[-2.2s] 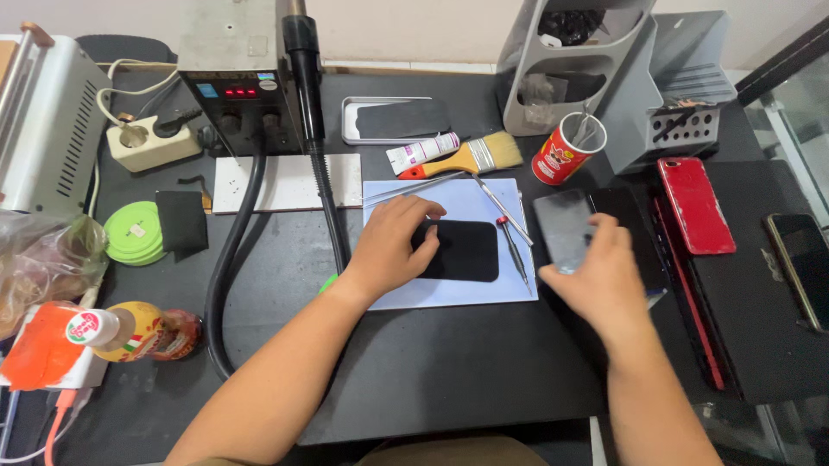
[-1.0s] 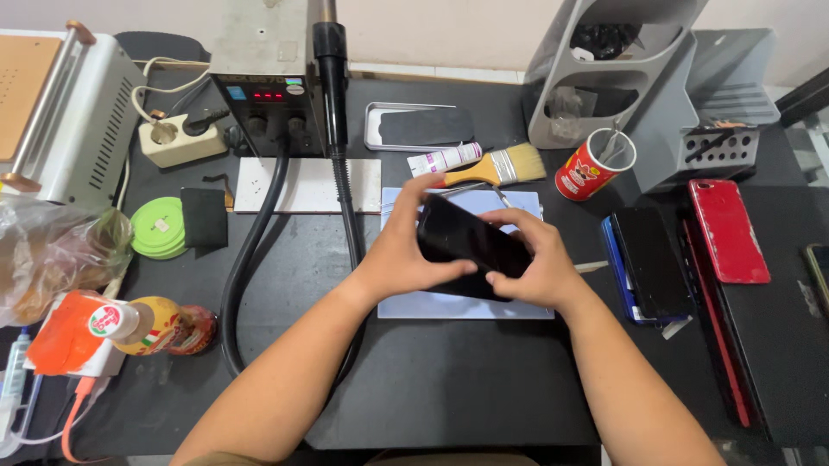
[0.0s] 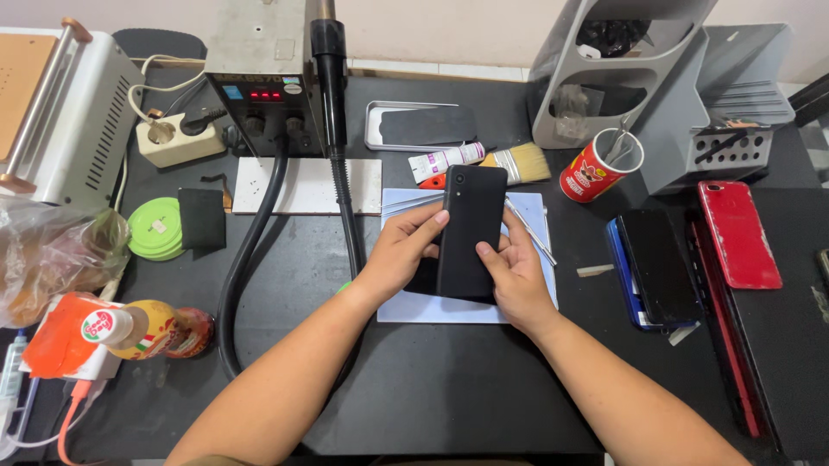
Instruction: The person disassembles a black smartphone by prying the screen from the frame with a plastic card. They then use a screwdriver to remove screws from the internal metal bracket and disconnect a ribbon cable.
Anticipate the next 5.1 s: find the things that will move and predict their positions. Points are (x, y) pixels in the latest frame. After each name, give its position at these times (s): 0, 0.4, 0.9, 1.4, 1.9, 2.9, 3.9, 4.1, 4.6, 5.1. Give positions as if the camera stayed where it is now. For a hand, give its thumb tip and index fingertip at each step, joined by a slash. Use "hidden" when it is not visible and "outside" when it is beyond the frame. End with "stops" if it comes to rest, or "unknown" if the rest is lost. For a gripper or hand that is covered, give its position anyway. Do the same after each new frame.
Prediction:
black smartphone: (471, 232) (479, 237) (491, 240) (471, 238) (475, 241) (478, 211) (428, 202) (423, 205) (416, 204) (420, 210)
small screwdriver with red cap: (532, 260) (532, 260) (532, 260) (532, 260) (532, 260) (532, 260) (532, 260) (532, 260) (532, 260) (518, 236)
left hand: (442, 215)/(462, 204) (455, 229)/(471, 208) (463, 237)/(447, 181) (440, 214)/(466, 201) (458, 235)/(462, 190) (455, 230)/(464, 210) (399, 189)/(462, 186) (412, 195)/(427, 170) (421, 205)/(414, 173) (428, 212)/(418, 178)
right hand: (481, 247)/(488, 203) (488, 246)/(500, 199) (512, 256)/(476, 218) (459, 277)/(485, 207) (489, 280)/(471, 215) (508, 223)/(473, 218) (443, 299)/(436, 242) (454, 276)/(453, 247) (530, 216)/(541, 210) (518, 250)/(533, 231)

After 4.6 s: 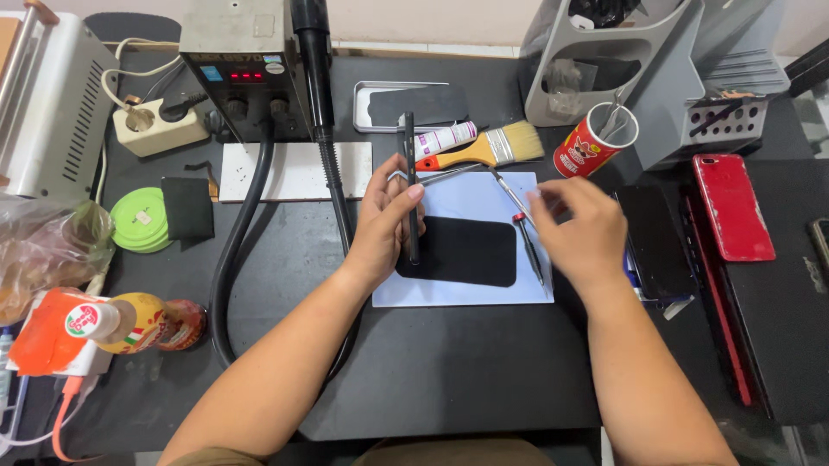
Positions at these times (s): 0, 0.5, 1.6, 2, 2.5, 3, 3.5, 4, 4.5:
black smartphone: (411, 188) (415, 194) (401, 186) (445, 203) (395, 177) (387, 171) (412, 205) (436, 195) (455, 187)
thin black plastic card with gold lettering: (420, 105) (420, 105) (420, 105) (420, 105) (420, 105) (433, 87) (509, 144) (540, 175) (549, 170)
small screwdriver with red cap: (530, 249) (516, 220) (529, 214) (520, 211) (511, 204) (503, 198) hidden hidden hidden
left hand: (415, 189)/(408, 155) (423, 196)/(412, 161) (400, 174)/(391, 154) (441, 203)/(439, 181) (386, 174)/(386, 156) (377, 170)/(381, 150) (415, 184)/(422, 183) (437, 230)/(429, 157) (435, 224)/(416, 167)
right hand: (529, 197)/(540, 191) (516, 233)/(532, 213) (544, 196)/(563, 189) (507, 214)/(519, 201) (456, 141)/(474, 125) (465, 87)/(479, 65) (477, 199)/(493, 172) (486, 201)/(481, 191) (496, 197)/(493, 180)

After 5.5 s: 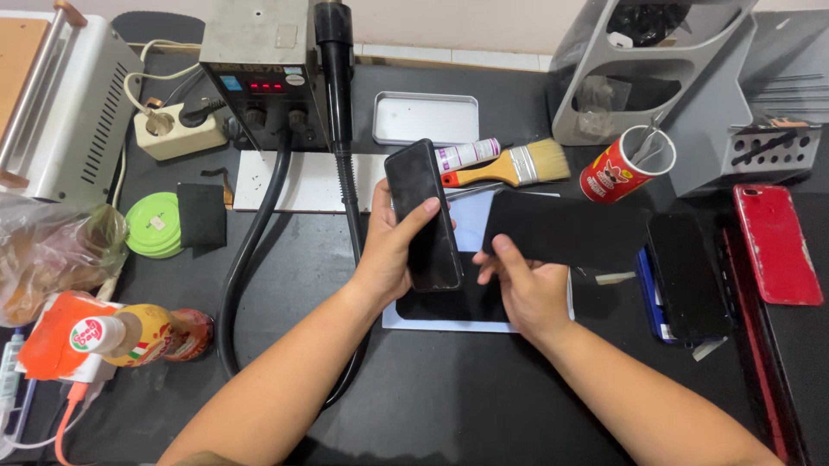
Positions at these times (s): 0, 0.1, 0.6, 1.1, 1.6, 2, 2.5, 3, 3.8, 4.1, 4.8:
thin black plastic card with gold lettering: (566, 233) (554, 238) (542, 242) (549, 247) (556, 250) (556, 253) (559, 253) (554, 256) (553, 270) (549, 281) (516, 307)
left hand: (435, 203)/(416, 178) (434, 203)/(413, 178) (436, 205)/(408, 175) (434, 206)/(396, 176) (438, 209)/(392, 175) (435, 207)/(390, 176) (437, 207)/(390, 177) (432, 206)/(384, 179) (419, 202)/(389, 187) (416, 201)/(390, 186) (424, 210)/(393, 191)
right hand: (501, 241)/(500, 227) (489, 252)/(491, 236) (476, 258)/(476, 249) (476, 257)/(480, 248) (480, 255)/(487, 246) (478, 257)/(488, 244) (482, 254)/(489, 245) (475, 264)/(480, 252) (473, 257)/(478, 256) (474, 258)/(483, 258) (472, 255)/(485, 256)

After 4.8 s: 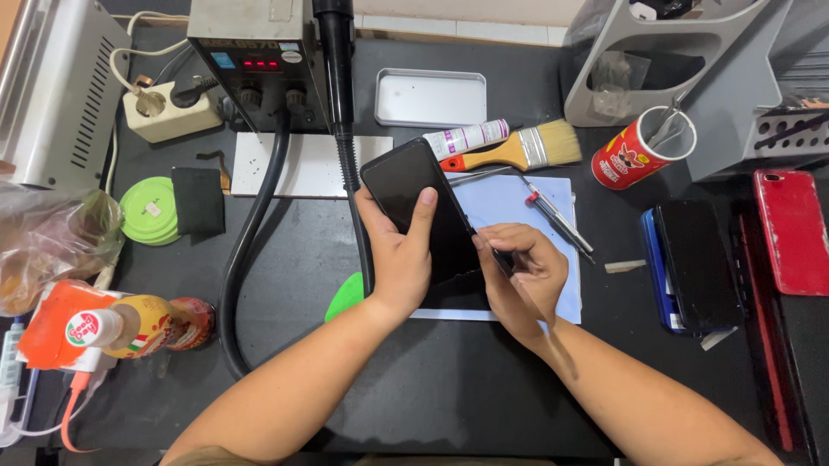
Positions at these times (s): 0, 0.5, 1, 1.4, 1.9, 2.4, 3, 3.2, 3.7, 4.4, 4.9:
black smartphone: (420, 212) (425, 217) (444, 225) (439, 222) (435, 222) (436, 224) (453, 239) (462, 242) (471, 251) (478, 255) (488, 258)
thin black plastic card with gold lettering: (525, 298) (523, 302) (585, 252) (600, 242) (581, 241) (577, 249) (560, 275) (574, 282) (626, 253) (673, 229) (639, 242)
left hand: (428, 194)/(394, 173) (435, 198)/(407, 178) (449, 202)/(426, 173) (431, 194)/(435, 167) (442, 202)/(419, 177) (443, 204)/(419, 181) (464, 220)/(434, 190) (472, 230)/(446, 196) (512, 262)/(465, 206) (511, 275)/(466, 225) (511, 288)/(479, 229)
right hand: (479, 242)/(493, 243) (479, 248)/(498, 240) (507, 220)/(495, 225) (507, 226)/(497, 223) (489, 237)/(495, 223) (487, 237)/(491, 225) (494, 227)/(505, 235) (503, 224)/(514, 229) (525, 217)/(529, 202) (540, 221)/(547, 205) (530, 223)/(544, 214)

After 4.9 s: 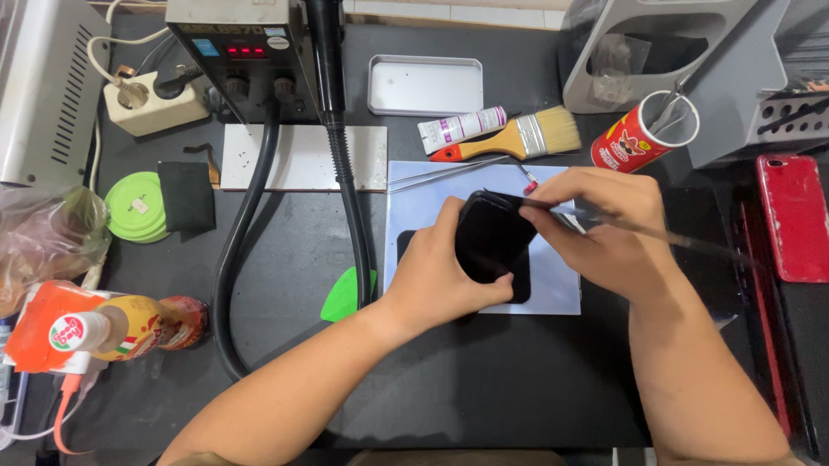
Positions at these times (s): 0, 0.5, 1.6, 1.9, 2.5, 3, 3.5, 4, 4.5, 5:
black smartphone: (486, 249) (474, 266) (474, 278) (476, 277) (473, 278) (471, 282) (467, 290) (461, 294) stops
thin black plastic card with gold lettering: (641, 230) (568, 196) (540, 211) (579, 169) (568, 178) (560, 224) (565, 217) (555, 236) (553, 231) (552, 273)
left hand: (509, 278)/(476, 219) (497, 295)/(469, 233) (491, 309)/(472, 222) (495, 306)/(474, 241) (496, 306)/(470, 237) (485, 315)/(468, 228) (478, 323)/(469, 237) (468, 327)/(471, 251) stops
right hand: (529, 212)/(543, 202) (505, 209)/(515, 198) (491, 217)/(494, 207) (508, 208)/(507, 195) (503, 215)/(509, 204) (506, 224)/(506, 216) (509, 232)/(511, 226) (518, 254)/(508, 236) (515, 255)/(500, 242) (532, 261)/(509, 246)

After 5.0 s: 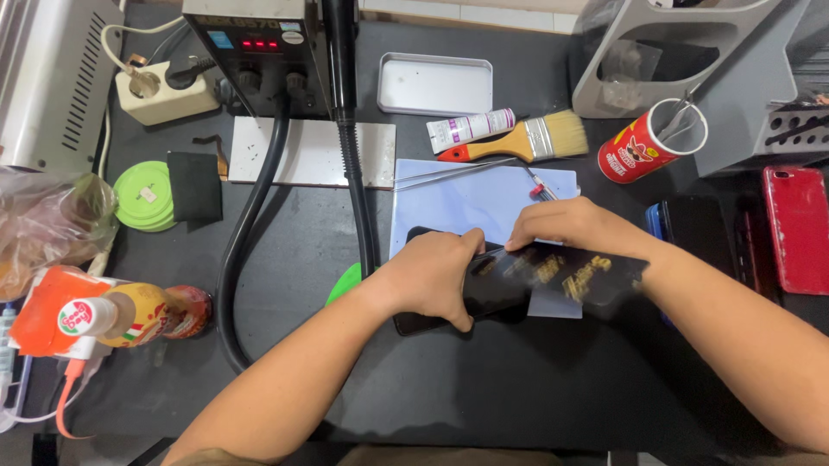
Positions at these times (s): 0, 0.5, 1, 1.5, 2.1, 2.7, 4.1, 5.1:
black smartphone: (460, 293) (458, 293) (459, 292) (459, 294) (457, 293) (458, 296) (473, 252) (428, 224)
thin black plastic card with gold lettering: (557, 276) (554, 278) (554, 271) (548, 272) (538, 232) (537, 247) (494, 174) (494, 174)
black rounded rectangular pad: (508, 313) (508, 313) (508, 313) (508, 313) (508, 313) (508, 313) (484, 348) (475, 335)
left hand: (465, 327)/(475, 254) (464, 326)/(473, 254) (464, 326)/(474, 254) (462, 326)/(475, 254) (462, 329)/(471, 259) (463, 331)/(474, 256) (490, 287)/(466, 199) (431, 227)/(463, 171)
right hand: (538, 264)/(516, 247) (535, 263)/(512, 246) (530, 265)/(508, 248) (526, 266)/(507, 250) (501, 258)/(496, 251) (502, 268)/(496, 260) (518, 262)/(496, 230) (524, 321)/(518, 280)

